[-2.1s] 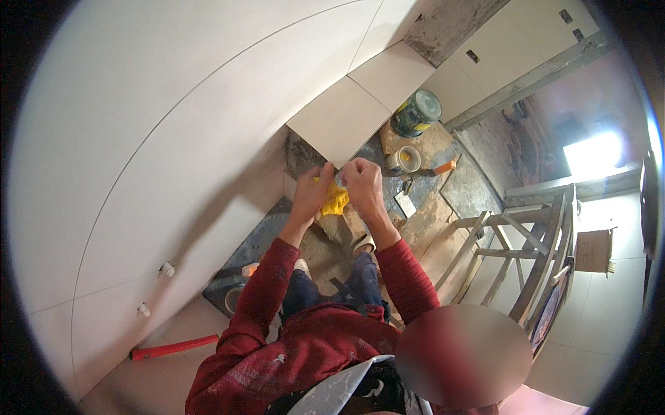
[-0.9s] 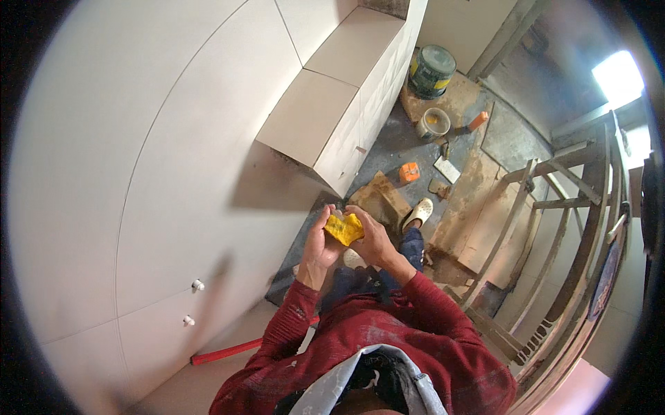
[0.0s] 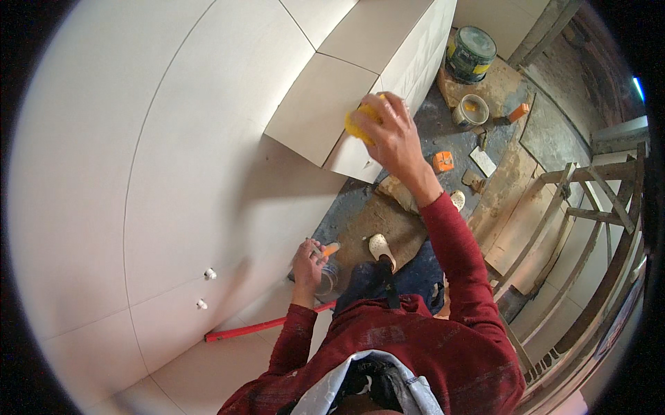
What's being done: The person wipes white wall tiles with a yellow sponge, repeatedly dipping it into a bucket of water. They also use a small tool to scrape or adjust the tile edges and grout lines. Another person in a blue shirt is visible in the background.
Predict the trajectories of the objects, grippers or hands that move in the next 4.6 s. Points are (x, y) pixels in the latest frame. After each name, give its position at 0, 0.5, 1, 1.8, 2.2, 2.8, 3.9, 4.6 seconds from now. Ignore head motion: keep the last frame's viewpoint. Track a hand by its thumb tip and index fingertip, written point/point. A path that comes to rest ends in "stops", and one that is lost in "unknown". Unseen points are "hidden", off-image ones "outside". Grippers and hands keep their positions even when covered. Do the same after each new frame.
yellow sponge: (362, 120) (364, 150) (323, 216) (338, 215) (359, 231) (332, 213) (340, 196) (330, 215)
small metal blade: (316, 249) (316, 245) (318, 241) (344, 225) (362, 214) hidden (342, 153) (357, 163)
left hand: (306, 242)/(312, 244) (308, 239)/(314, 239) (309, 237)/(316, 235) (339, 215)/(347, 213) (350, 221)/(356, 216) (340, 208)/(326, 188) (349, 199)/(321, 161) (334, 209)/(321, 188)
right hand: (367, 133)/(355, 119) (364, 165)/(368, 136) (328, 225)/(338, 198) (350, 225)/(351, 216) (363, 216)/(362, 213) (369, 116)/(368, 117) (348, 142)/(350, 147) (357, 173)/(357, 172)

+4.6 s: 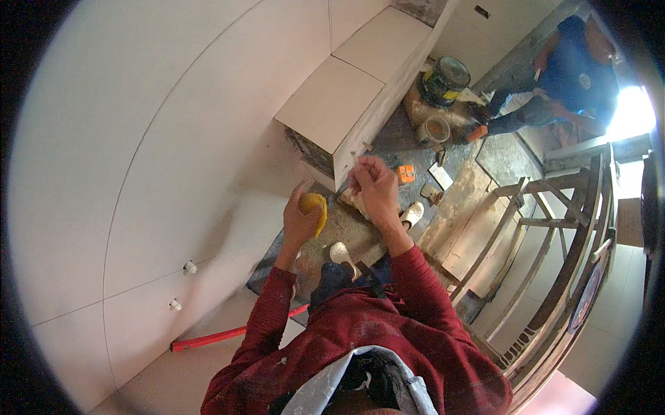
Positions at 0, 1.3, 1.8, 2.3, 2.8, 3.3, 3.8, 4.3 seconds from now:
yellow sponge: (315, 211) (334, 239) (373, 173) (316, 196) (351, 148) (349, 152) (345, 159) (369, 134)
small metal blade: (354, 159) (337, 218) (301, 206) (301, 233) (304, 239) (308, 242) (305, 238) (303, 240)
left hand: (321, 204)/(307, 184) (322, 213)/(328, 213) (288, 207)/(294, 205) (289, 229)/(293, 228) (292, 235)/(297, 235) stops
right hand: (354, 167)/(352, 167) (342, 223)/(343, 210) (364, 184)/(378, 165) (333, 195)/(330, 171) (345, 153)/(369, 132) (347, 146)/(362, 132) (338, 169)/(350, 144) (372, 148)/(365, 128)

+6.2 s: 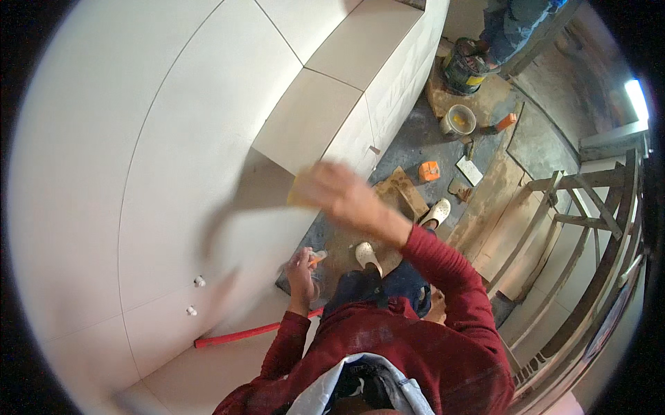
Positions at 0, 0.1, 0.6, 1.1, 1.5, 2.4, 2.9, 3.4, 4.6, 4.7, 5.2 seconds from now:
yellow sponge: (299, 191) (312, 169) (345, 131) (356, 76) (285, 179) (434, 236) (463, 231) (476, 229) (446, 209) (447, 205) (467, 196)
small metal blade: (317, 255) (316, 254) (315, 250) (314, 252) (316, 253) (344, 244) (390, 231) (428, 225) hidden hidden (455, 162)
left hand: (304, 251)/(310, 252) (302, 249)/(308, 249) (302, 245)/(308, 246) (304, 247)/(309, 248) (305, 249)/(311, 252) (337, 239)/(342, 239) (390, 225)/(389, 227) (426, 218)/(425, 221) (433, 179)/(440, 181) (426, 174)/(433, 179) (449, 161)/(451, 163)
right hand: (327, 163)/(313, 149) (338, 165)/(324, 150) (354, 143)/(345, 125) (357, 97)/(353, 73) (306, 163)/(286, 148) (436, 229)/(433, 225) (468, 225)/(467, 228) (480, 222)/(484, 222) (441, 220)/(442, 191) (444, 217)/(443, 189) (466, 170)/(464, 174)

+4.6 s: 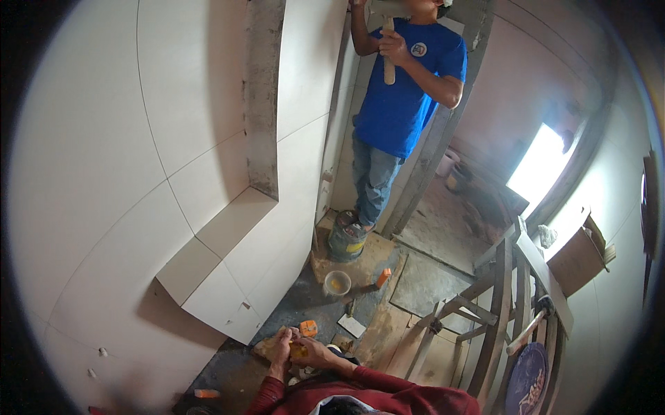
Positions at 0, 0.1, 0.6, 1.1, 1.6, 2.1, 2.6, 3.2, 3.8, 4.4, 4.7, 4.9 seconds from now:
yellow sponge: (297, 351) (295, 347) (314, 340) (292, 332) (271, 285) (276, 269) (277, 265) (276, 266) (275, 302) (220, 338) (207, 337) (178, 334)
small metal blade: hidden hidden (302, 315) hidden hidden hidden hidden hidden hidden (235, 319) (233, 312) (231, 308)
left hand: (287, 329)/(294, 331) (282, 326)/(289, 330) (296, 314)/(301, 317) (262, 315)/(266, 316) (247, 259)/(253, 268) (248, 245)/(256, 254) (248, 245)/(257, 254) (247, 244)/(254, 253) (251, 283)/(251, 287) (192, 318)/(182, 321) (176, 312)/(172, 317) (159, 301)/(164, 308)
right hand: (293, 358)/(294, 338) (293, 356)/(292, 335) (309, 320)/(312, 324) (329, 331)/(330, 329) (279, 228)/(274, 226) (249, 197)/(249, 198) (249, 201)/(249, 199) (249, 197)/(247, 198) (245, 206)/(246, 207) (242, 322)/(232, 319) (293, 334)/(290, 333) (287, 334)/(291, 334)

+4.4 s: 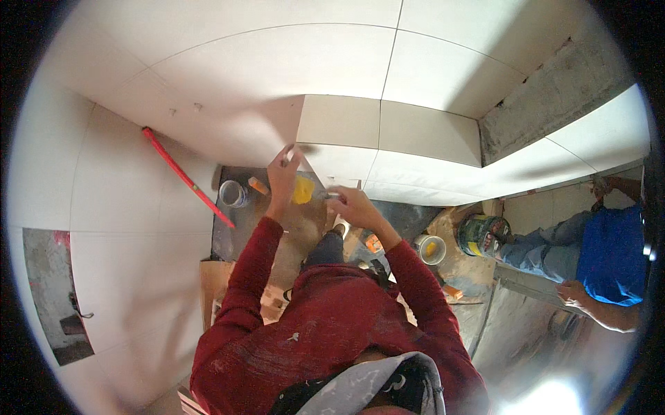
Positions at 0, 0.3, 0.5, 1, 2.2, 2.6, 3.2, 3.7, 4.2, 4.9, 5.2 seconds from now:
yellow sponge: (302, 190) (294, 178) (274, 152) (281, 136) (284, 133) stops
small metal blade: (331, 194) (336, 188) (339, 184) (347, 173) hidden hidden hidden hidden hidden (363, 97) (363, 97)
left hand: (299, 154)/(290, 146) (292, 137)/(287, 135) (288, 114)/(288, 121) (309, 109)/(305, 116) (314, 112)/(304, 119) (314, 110)/(297, 116) (314, 107)/(298, 112) (315, 107)/(299, 112) (316, 109)/(302, 114) (319, 110)/(315, 118) (319, 111)/(306, 117)
right hand: (332, 204)/(330, 190) (353, 248)/(355, 243) (351, 242)/(353, 244) (341, 177)/(340, 177) (320, 170)/(321, 172) (321, 170)/(321, 173) (341, 158)/(340, 160) (352, 157)/(350, 160) (360, 157)/(361, 162) (367, 112)/(365, 106) (365, 110)/(364, 104)

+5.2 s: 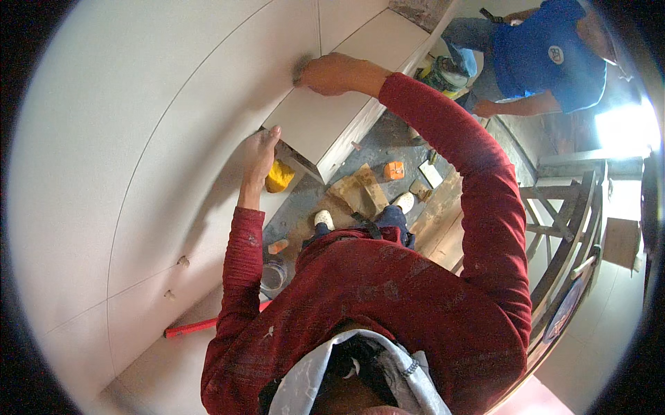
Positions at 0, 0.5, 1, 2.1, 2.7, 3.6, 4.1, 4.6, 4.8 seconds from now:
yellow sponge: (279, 176) (282, 175) (281, 176) (288, 175) (290, 168) (287, 170) (287, 169) (283, 173) (282, 174)
small metal blade: (296, 79) hidden hidden (311, 66) (313, 69) (311, 71) (311, 70) (309, 71) (311, 63)
left hand: (281, 127)/(272, 147) (283, 125)/(274, 147) (283, 125)/(275, 148) (277, 127)/(270, 142) (270, 124)/(264, 130) (273, 125)/(260, 140) (274, 123)/(264, 140) stops
right hand: (312, 85)/(303, 83) (307, 85)/(307, 85) (305, 84)/(305, 85) (325, 71)/(318, 70) (329, 71)/(320, 73) (332, 70)/(320, 75) (331, 69)/(320, 75) (329, 72)/(319, 75) (331, 74)/(323, 72)

